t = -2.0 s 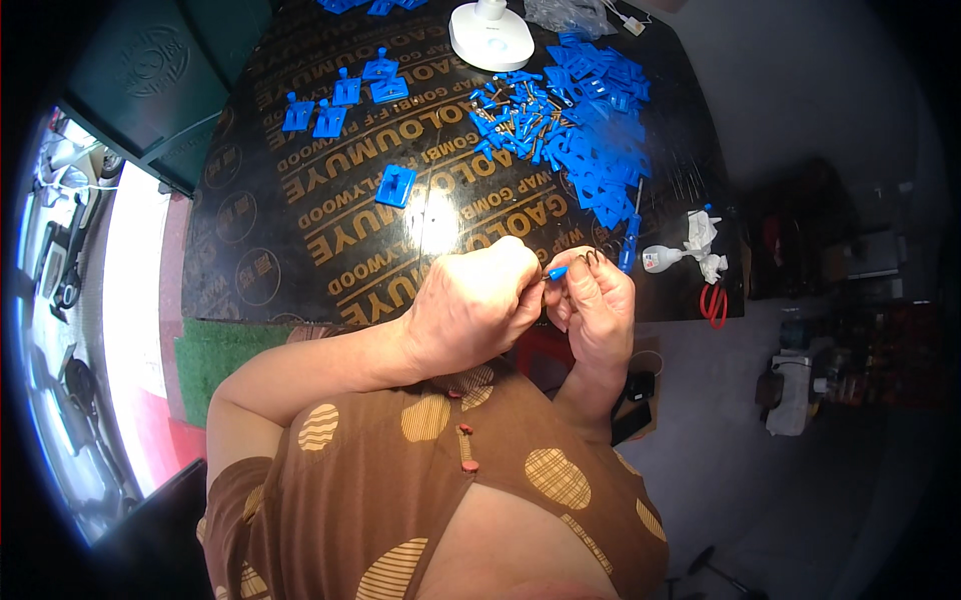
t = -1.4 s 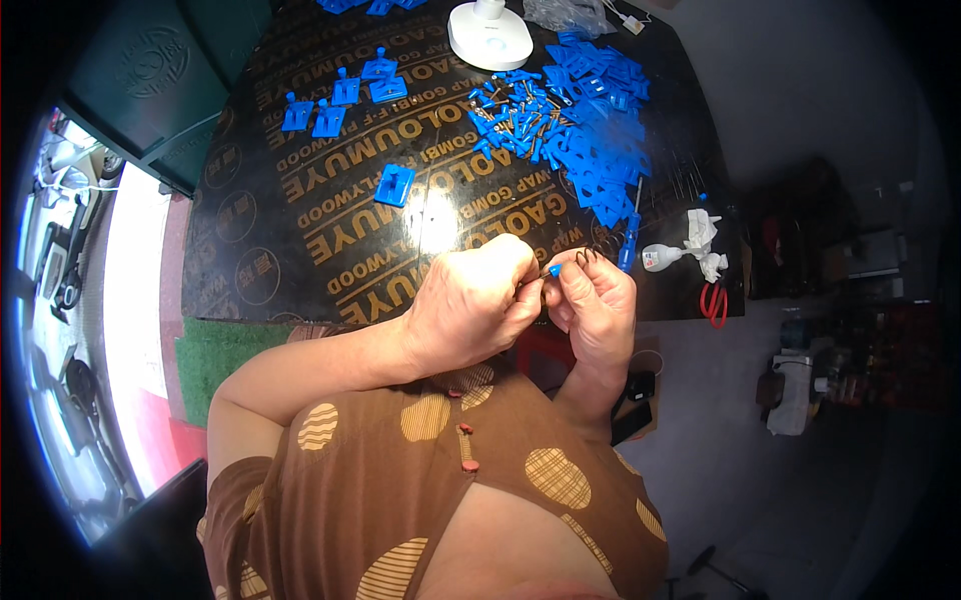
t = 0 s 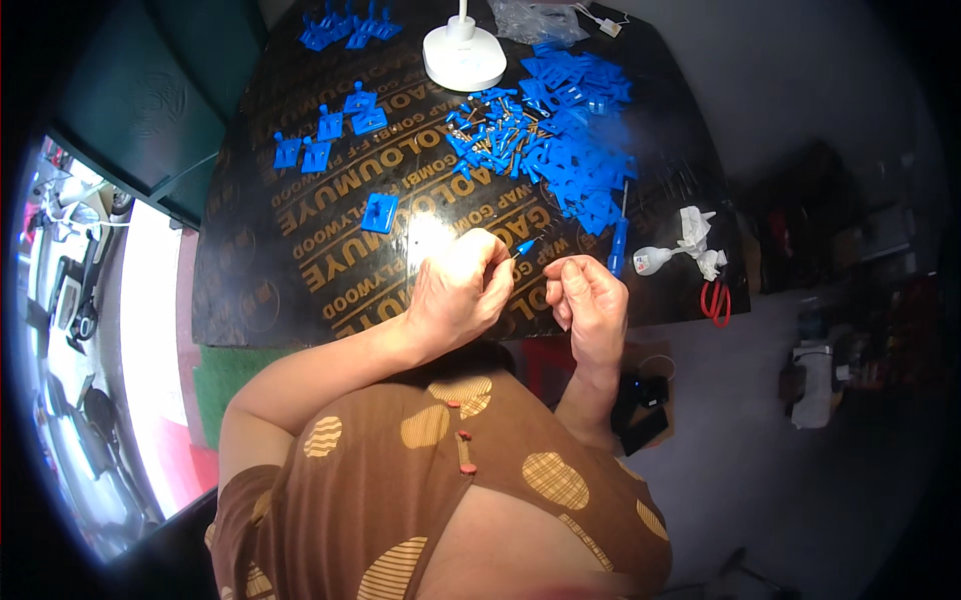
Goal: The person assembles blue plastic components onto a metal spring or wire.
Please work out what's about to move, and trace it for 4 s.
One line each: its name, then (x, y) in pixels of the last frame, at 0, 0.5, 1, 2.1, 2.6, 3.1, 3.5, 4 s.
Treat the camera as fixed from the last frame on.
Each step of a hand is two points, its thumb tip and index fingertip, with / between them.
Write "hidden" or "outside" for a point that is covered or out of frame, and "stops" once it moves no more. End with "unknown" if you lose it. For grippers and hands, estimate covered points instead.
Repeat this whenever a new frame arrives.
coiled wire antenna with blue ends: (565, 223) (559, 197) (557, 199) (556, 202) (556, 203) (560, 206) (567, 217) (567, 210)
left hand: (507, 264)/(500, 264) (509, 231)/(501, 232) (510, 233)/(502, 231) (506, 241)/(499, 237) (507, 244)/(499, 240) (505, 248)/(504, 244) (507, 245)/(503, 247) (511, 240)/(502, 239)

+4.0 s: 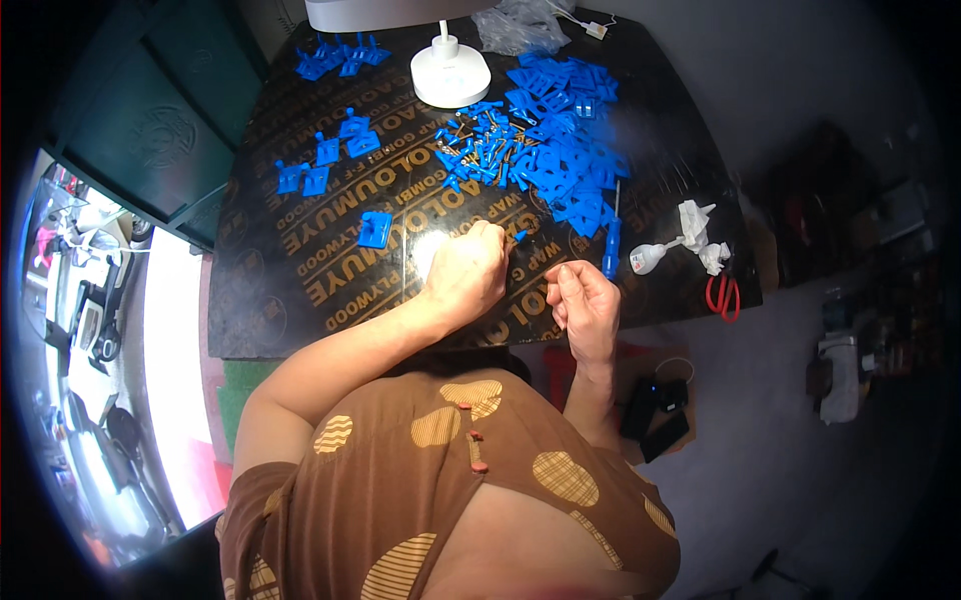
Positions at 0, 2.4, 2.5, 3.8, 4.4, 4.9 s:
coiled wire antenna with blue ends: (557, 214) (504, 170) stops
left hand: (504, 249)/(495, 248) (482, 227)/(469, 227) stops

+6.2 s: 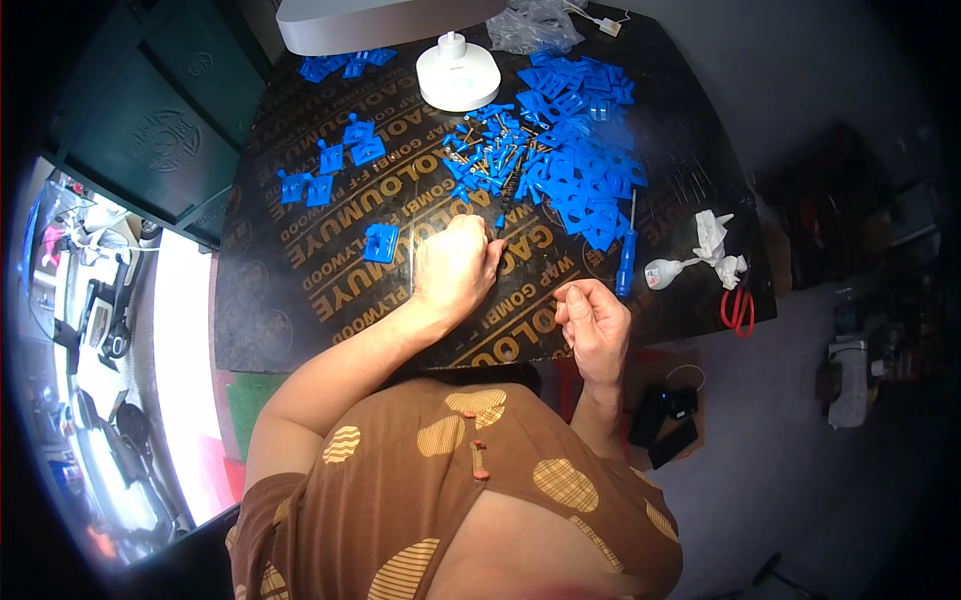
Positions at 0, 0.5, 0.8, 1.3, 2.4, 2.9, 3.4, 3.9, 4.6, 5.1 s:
blue plastic square base with stem: (380, 243) (380, 243) (380, 243) (380, 243) (388, 229) (367, 213) (367, 222) (371, 233) (369, 241) (363, 243)
white glue bottle with long nozzle: (665, 271) (665, 271) (665, 271) (665, 271) (686, 266) (537, 177) (457, 170) (454, 189) (464, 206) (471, 214)
left hand: (498, 244)/(480, 243) (501, 256)/(477, 247) (466, 279)/(446, 294) (359, 276)/(363, 274) (384, 219)/(387, 211) (361, 194)/(375, 194) (366, 205)/(376, 203) (375, 226)/(376, 217) (377, 233)/(375, 223) (377, 235)/(374, 227)
right hand: (571, 290)/(558, 297) (570, 289)/(558, 295) (558, 286)/(559, 300) (586, 281)/(576, 285) (678, 265)/(685, 260) (518, 199)/(510, 174) (441, 178)/(444, 175) (448, 193)/(442, 193) (460, 202)/(459, 197) (465, 211)/(465, 197)

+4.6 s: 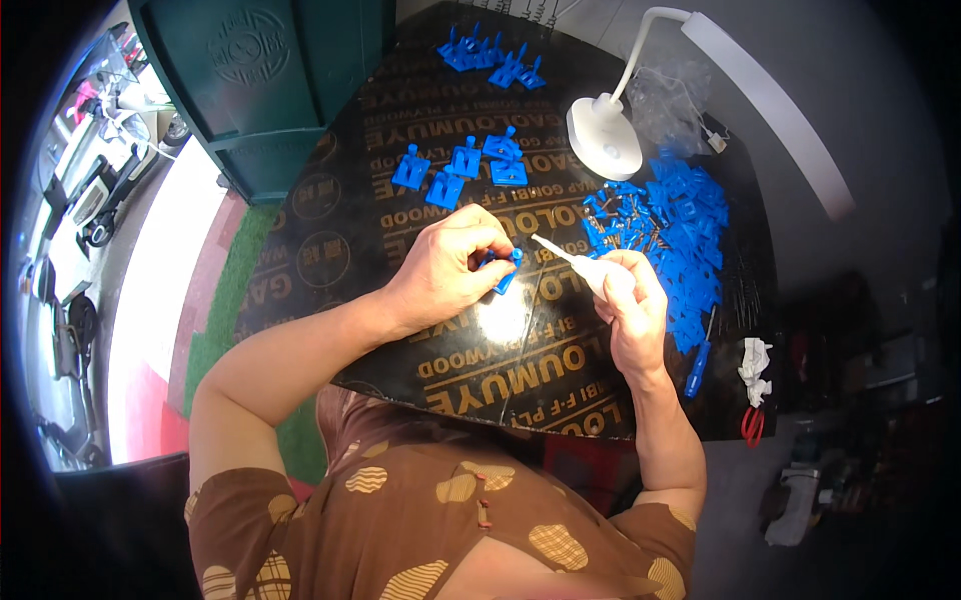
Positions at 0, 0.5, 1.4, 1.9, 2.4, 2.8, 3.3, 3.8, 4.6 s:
white glue bottle with long nozzle: (595, 273) (600, 284) (597, 290) (596, 292) (596, 294) (596, 292) (600, 288) (604, 279) (749, 358)
right hand: (609, 273)/(600, 265) (610, 283)/(608, 268) (608, 287)/(608, 273) (606, 289)/(609, 276) (606, 291)/(608, 276) (605, 291)/(609, 275) (613, 287)/(612, 272) (610, 296)/(606, 272) (745, 361)/(751, 346)

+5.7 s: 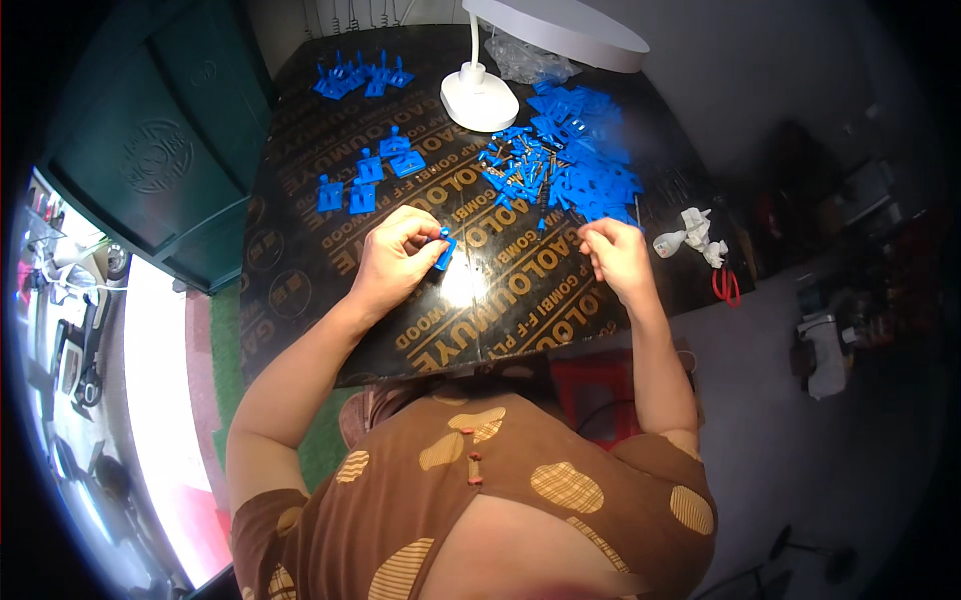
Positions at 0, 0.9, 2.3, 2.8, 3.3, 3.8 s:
coiled wire antenna with blue ends: (550, 189) (551, 180) (554, 179) (560, 181) (585, 198) (606, 220)
blue plastic square base with stem: (444, 252) (455, 252) (453, 255) (453, 258) (473, 268) (506, 279)
left hand: (441, 246)/(440, 240) (454, 246)/(451, 239) (448, 248)/(448, 240) (451, 253)/(447, 244) (468, 262)/(470, 253) (502, 275)/(502, 264)
right hand: (589, 233)/(580, 234) (548, 213)/(560, 226) (545, 210)/(565, 216) (535, 213)/(556, 234) (547, 221)/(559, 240) (566, 234)/(574, 247)

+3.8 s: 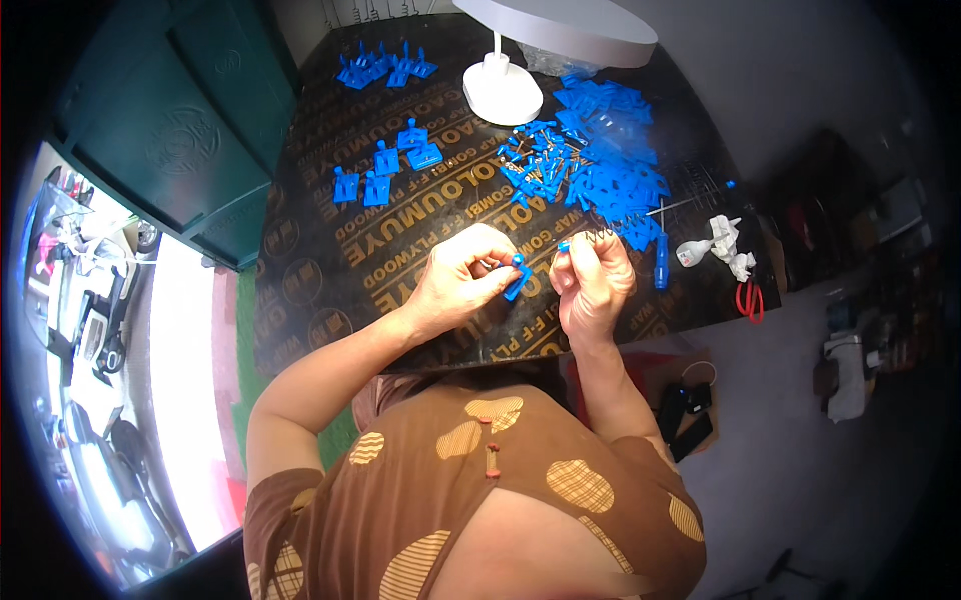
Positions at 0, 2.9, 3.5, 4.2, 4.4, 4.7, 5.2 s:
coiled wire antenna with blue ends: (619, 226) (597, 249) (596, 247) (610, 255) (606, 260) stops
left hand: (511, 275)/(511, 264) (510, 290)/(515, 280) stops
right hand: (578, 239)/(585, 252) (554, 269)/(566, 264) (552, 268)/(564, 264) (556, 274)/(568, 272) (550, 280)/(562, 276) (547, 283)/(557, 277) (546, 281)/(552, 278)

